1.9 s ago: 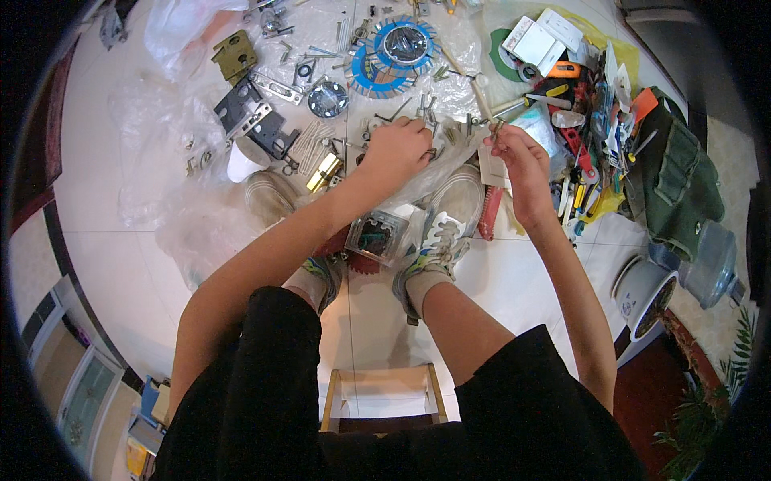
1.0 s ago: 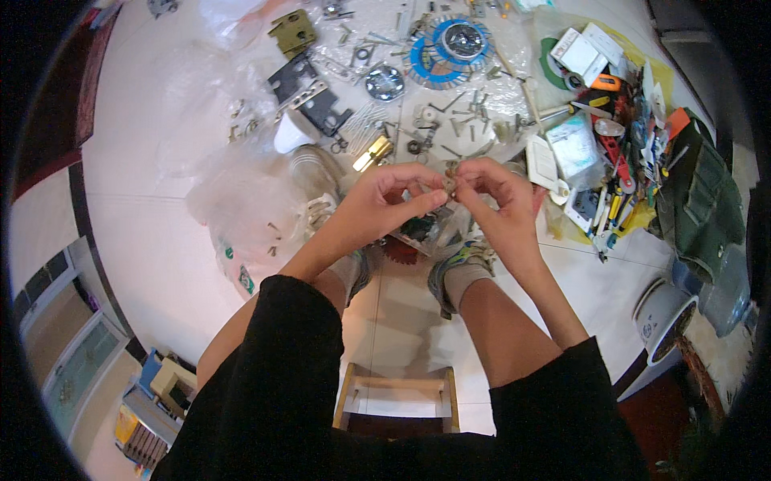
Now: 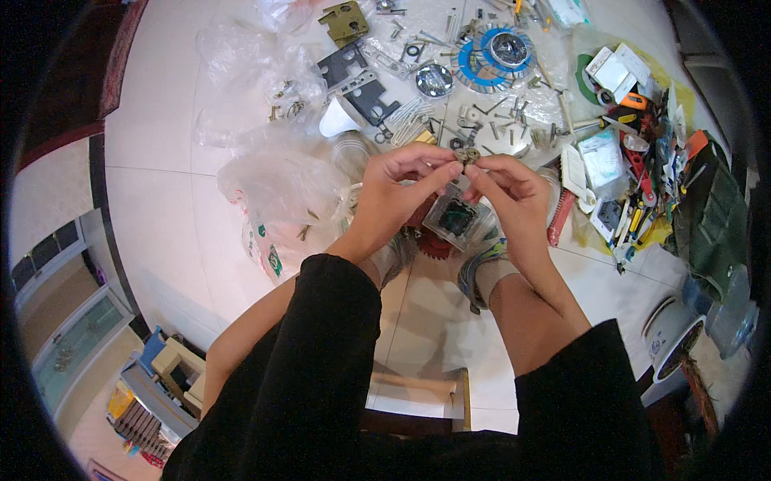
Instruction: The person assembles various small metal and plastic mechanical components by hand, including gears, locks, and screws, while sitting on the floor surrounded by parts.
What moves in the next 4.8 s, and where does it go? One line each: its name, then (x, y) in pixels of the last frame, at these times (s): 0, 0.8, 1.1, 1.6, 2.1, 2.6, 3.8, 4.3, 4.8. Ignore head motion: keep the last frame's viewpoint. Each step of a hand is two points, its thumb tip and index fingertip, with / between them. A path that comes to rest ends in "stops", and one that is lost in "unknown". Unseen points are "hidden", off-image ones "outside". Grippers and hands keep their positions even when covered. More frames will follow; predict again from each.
brass-colored bolt with wide head: (471, 155) (436, 182) (387, 175) hidden hidden hidden hidden hidden hidden
brass-colored bolt with wide head: (460, 155) (374, 162) (299, 233) (294, 243) (297, 235) (303, 235) hidden hidden hidden
left hand: (453, 172)/(453, 160) (367, 160)/(378, 153) (286, 229)/(305, 226) (289, 245)/(296, 242) (286, 235)/(291, 233) (294, 231)/(300, 230) (302, 212)/(308, 217) (292, 215)/(299, 219) (286, 215)/(292, 218)
right hand: (473, 174)/(473, 163) (450, 173)/(454, 171) (391, 188)/(395, 183) (358, 246)/(362, 240) (368, 245)/(372, 240) (367, 233)/(368, 235) (376, 245)/(374, 241) stops

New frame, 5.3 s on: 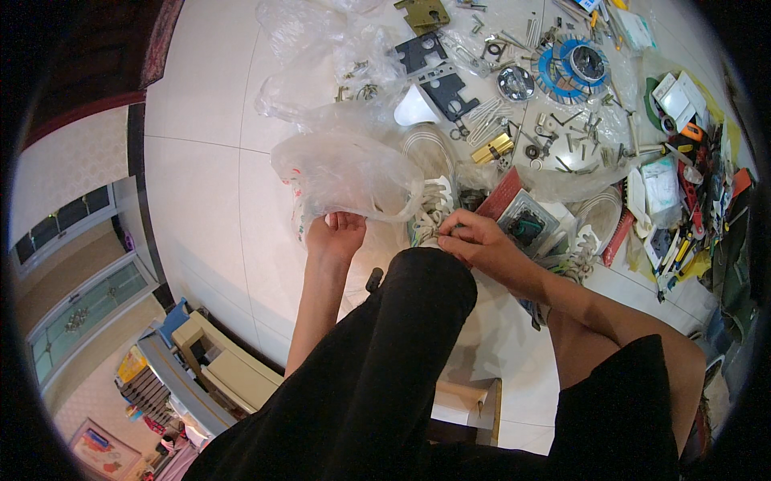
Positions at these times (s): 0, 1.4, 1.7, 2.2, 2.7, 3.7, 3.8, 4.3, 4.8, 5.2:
brass-colored bolt with wide head: hidden hidden hidden (454, 178) (430, 184) (366, 237) (362, 241) (363, 241) (362, 238) (356, 239)
translucent plastic bag with red and green print: (342, 177) (341, 180) (339, 196) stops
left hand: (320, 202)/(333, 203) (317, 195)/(330, 187) (367, 207)/(375, 204) (423, 207)/(423, 216) (440, 225)/(449, 212) unknown
right hand: (440, 242)/(443, 241) (439, 242)/(442, 238) (438, 241)/(439, 236) (465, 184)/(463, 188) (436, 193)/(436, 194) (370, 245)/(377, 235) (369, 247)/(374, 239) (367, 247)/(373, 237) (367, 247)/(369, 235) (361, 243)/(367, 233)

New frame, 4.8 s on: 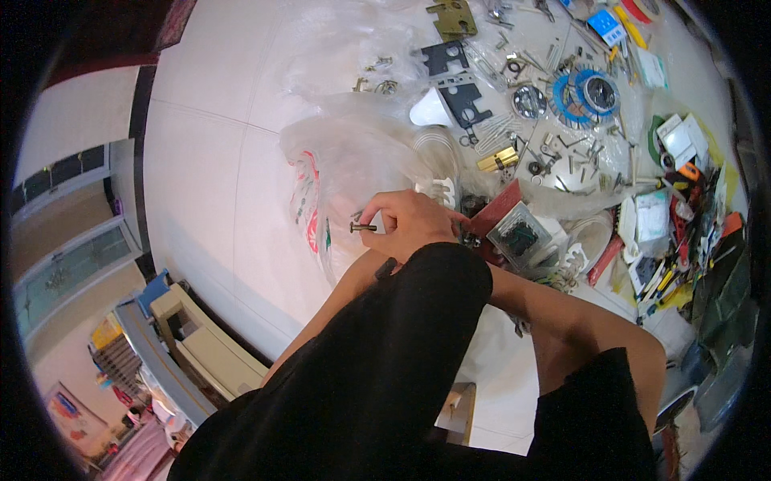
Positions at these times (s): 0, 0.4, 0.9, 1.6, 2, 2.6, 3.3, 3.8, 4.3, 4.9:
right hand: (367, 236)/(370, 225) (361, 232)/(367, 223) (357, 227)/(365, 221) (357, 207)/(361, 205) (359, 206)/(363, 205) (383, 181)/(379, 185) (549, 160)/(553, 154) (553, 194)/(561, 189) (556, 205)/(563, 198) (551, 207)/(558, 201)

